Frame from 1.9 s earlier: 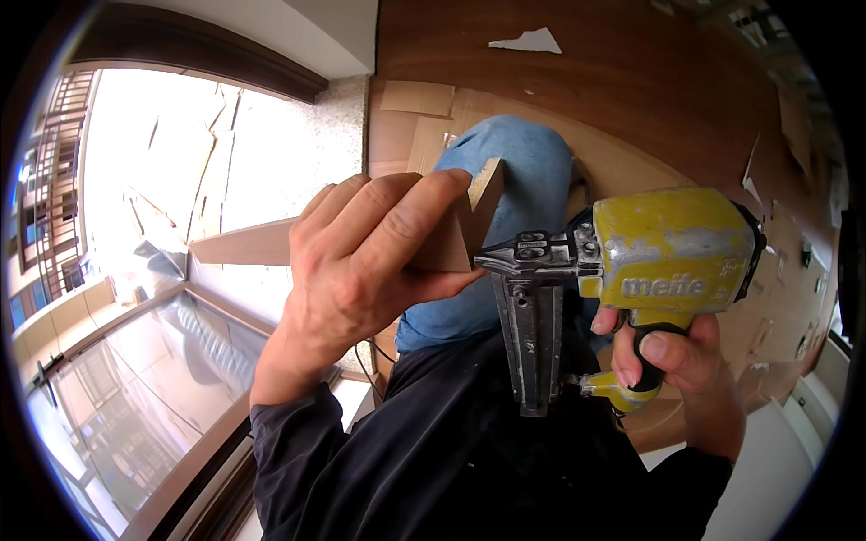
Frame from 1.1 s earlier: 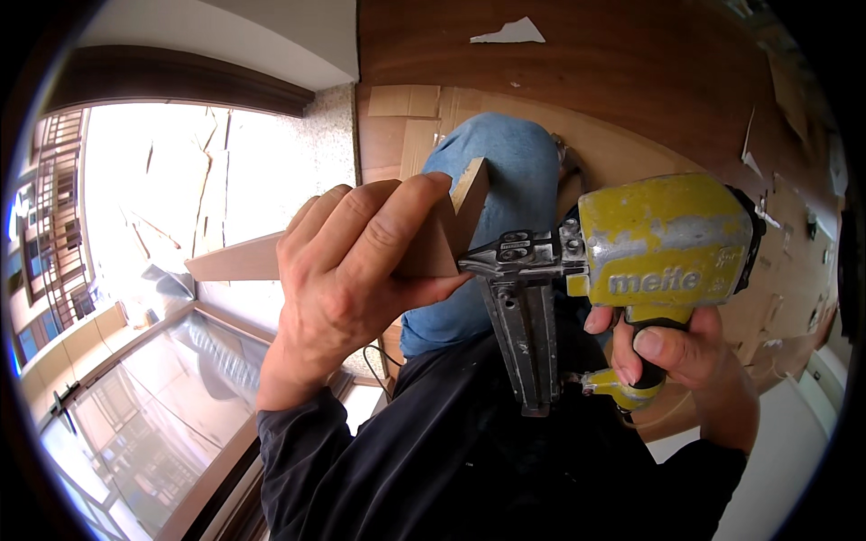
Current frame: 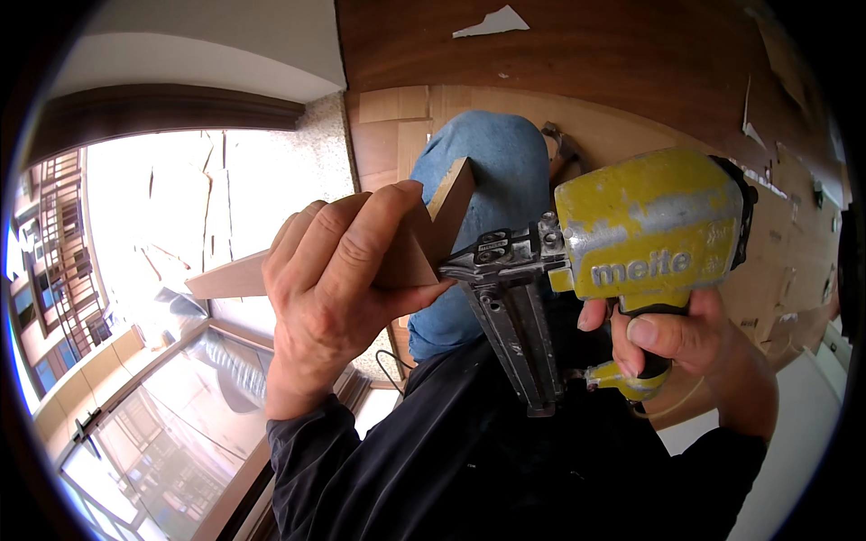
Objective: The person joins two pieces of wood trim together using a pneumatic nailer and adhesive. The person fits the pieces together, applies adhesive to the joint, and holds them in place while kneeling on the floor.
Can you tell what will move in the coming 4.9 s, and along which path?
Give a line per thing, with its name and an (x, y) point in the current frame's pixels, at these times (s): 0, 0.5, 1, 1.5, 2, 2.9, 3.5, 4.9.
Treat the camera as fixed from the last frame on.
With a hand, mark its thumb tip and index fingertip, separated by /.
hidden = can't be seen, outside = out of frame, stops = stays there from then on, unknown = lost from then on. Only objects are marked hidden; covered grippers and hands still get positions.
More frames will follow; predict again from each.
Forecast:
yellow pneumatic nailer: (612, 246) (615, 248) (688, 231) (712, 265) (672, 221) (657, 231) (656, 233) (708, 314)
L-shaped wood trim assembly: (405, 257) (410, 250) (374, 237) (454, 297) (462, 301) (494, 336) (498, 330) (485, 312)
left hand: (455, 283)/(407, 182) (456, 278)/(410, 171) (436, 264)/(370, 172) (480, 375)/(494, 269) (518, 352)/(501, 243) (539, 378)/(543, 278) (540, 373)/(544, 271) (500, 380)/(529, 286)
right hand: (632, 326)/(595, 259) (637, 315)/(596, 262) (705, 306)/(665, 236) (701, 340)/(698, 275) (654, 278)/(648, 237) (617, 299)/(632, 237) (615, 299)/(632, 237) (691, 384)/(706, 295)

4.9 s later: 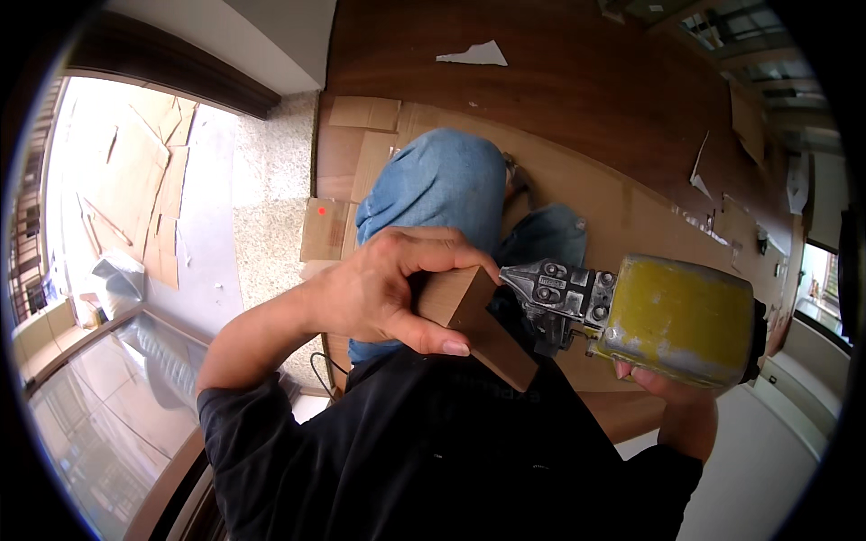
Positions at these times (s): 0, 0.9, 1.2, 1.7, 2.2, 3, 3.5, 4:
yellow pneumatic nailer: (647, 315) (628, 339) (625, 337) (643, 326) (705, 264) (651, 157) (640, 151) (633, 155)
L-shaped wood trim assembly: (449, 298) (450, 306) (444, 306) (404, 265) (256, 162) (259, 156) (252, 157) (248, 177)
left hand: (461, 361)/(489, 279) (460, 376)/(491, 291) (458, 375)/(486, 289) (428, 347)/(444, 239) (458, 272)/(469, 169) (464, 249)/(469, 156) (466, 245)/(469, 160) (449, 268)/(443, 168)
right hand: (634, 376)/(645, 300) (635, 374)/(644, 314) (632, 372)/(640, 315) (633, 370)/(637, 320) (684, 339)/(699, 290) (680, 268)/(679, 123) (666, 246)/(650, 84) (671, 246)/(663, 93)

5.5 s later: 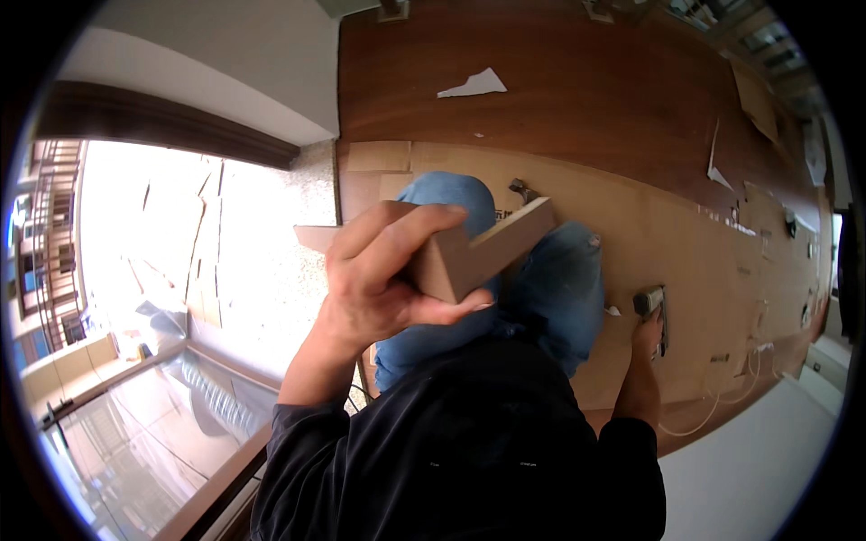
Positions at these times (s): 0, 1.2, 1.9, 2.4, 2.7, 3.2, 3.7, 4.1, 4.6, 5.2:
L-shaped wood trim assembly: (430, 262) (403, 257) (412, 264) (407, 258) (404, 257) (410, 259) (411, 259) (412, 258) (403, 260) (398, 260)
left hand: (488, 301)/(448, 208) (527, 347)/(515, 263) (521, 375)/(508, 288) (520, 365)/(520, 277) (512, 369)/(532, 279) (509, 377)/(526, 297) (533, 338)/(537, 276) (533, 314)/(535, 268) (505, 316)/(531, 276) (507, 311)/(527, 288)
right hand: (647, 319)/(661, 304) (537, 296)/(533, 277) (529, 319)/(523, 309) (527, 305)/(525, 296) (533, 294)/(538, 289) (527, 307)/(532, 300) (522, 330)/(543, 269) (520, 308)/(536, 264) (521, 314)/(533, 272) (521, 318)/(528, 274)

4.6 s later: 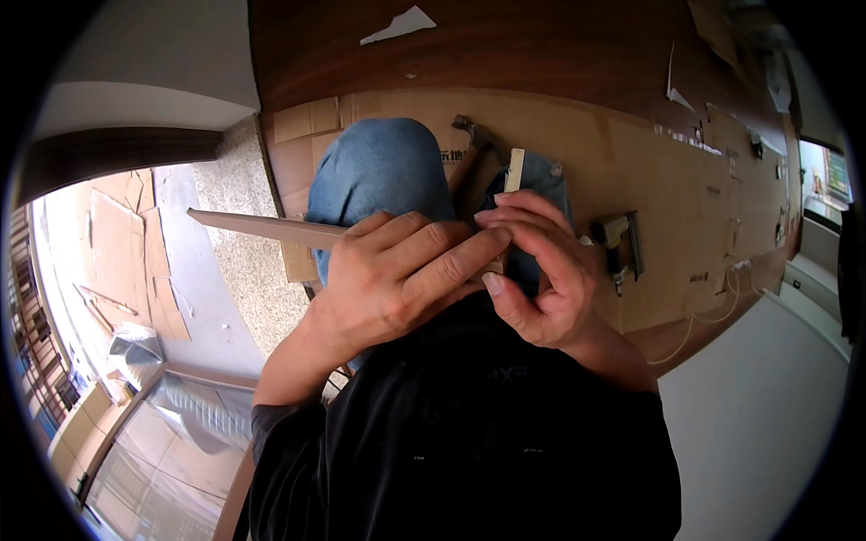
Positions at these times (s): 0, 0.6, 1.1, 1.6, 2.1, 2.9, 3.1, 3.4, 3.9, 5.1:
L-shaped wood trim assembly: (332, 237) (325, 239) (324, 233) (461, 285) (462, 290) (467, 248) (449, 263) (454, 279) (452, 276) (361, 257)
left hand: (468, 278)/(492, 229) (470, 272)/(489, 243) (468, 277)/(489, 245) (452, 297)/(455, 269) (448, 294)/(450, 274) (442, 267)/(423, 233) (450, 276)/(441, 247) (443, 285)/(441, 265) (452, 292)/(442, 258) (398, 308)/(379, 199)
right hand: (487, 275)/(494, 223) (488, 280)/(488, 226) (482, 283)/(481, 229) (463, 312)/(461, 259) (453, 311)/(457, 267) (525, 283)/(567, 159) (476, 301)/(476, 207) (449, 305)/(443, 241) (444, 305)/(441, 239) (438, 281)/(414, 219)

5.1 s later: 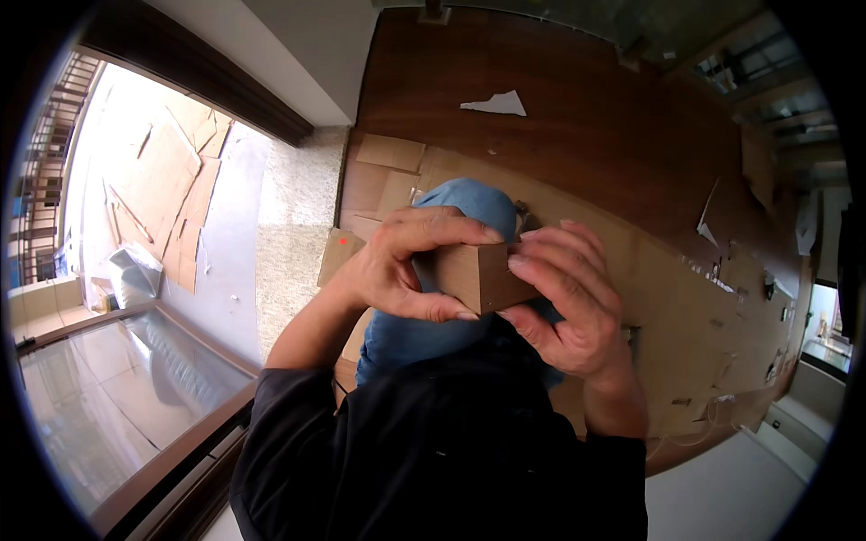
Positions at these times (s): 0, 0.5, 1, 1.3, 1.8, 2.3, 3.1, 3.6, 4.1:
L-shaped wood trim assembly: (457, 273) (413, 241) (409, 241) (405, 243) (405, 251) (403, 262) (451, 253) (450, 259) (448, 260)
left hand: (465, 322)/(487, 239) (506, 344)/(504, 232) (465, 377)/(478, 289) (447, 380)/(463, 302) (467, 359)/(455, 307) (458, 372)/(455, 331) (497, 373)/(499, 336) (493, 373)/(495, 339) (489, 373)/(492, 341)
right hand: (502, 311)/(511, 260) (503, 325)/(523, 281) (494, 346)/(490, 325) (475, 353)/(478, 336) (461, 355)/(465, 340) (461, 370)/(460, 343) (502, 370)/(506, 356) (492, 369)/(499, 361) (493, 375)/(505, 361)

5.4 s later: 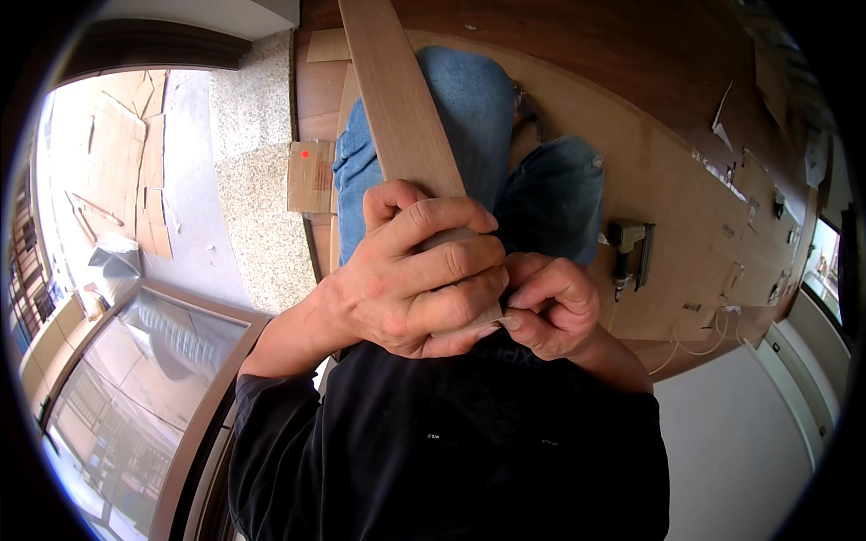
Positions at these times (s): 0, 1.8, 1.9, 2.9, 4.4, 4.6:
right hand: (497, 320)/(514, 301) (489, 318)/(497, 303) (488, 316)/(494, 299) (470, 316)/(477, 295) (476, 315)/(473, 290) (478, 310)/(475, 286)

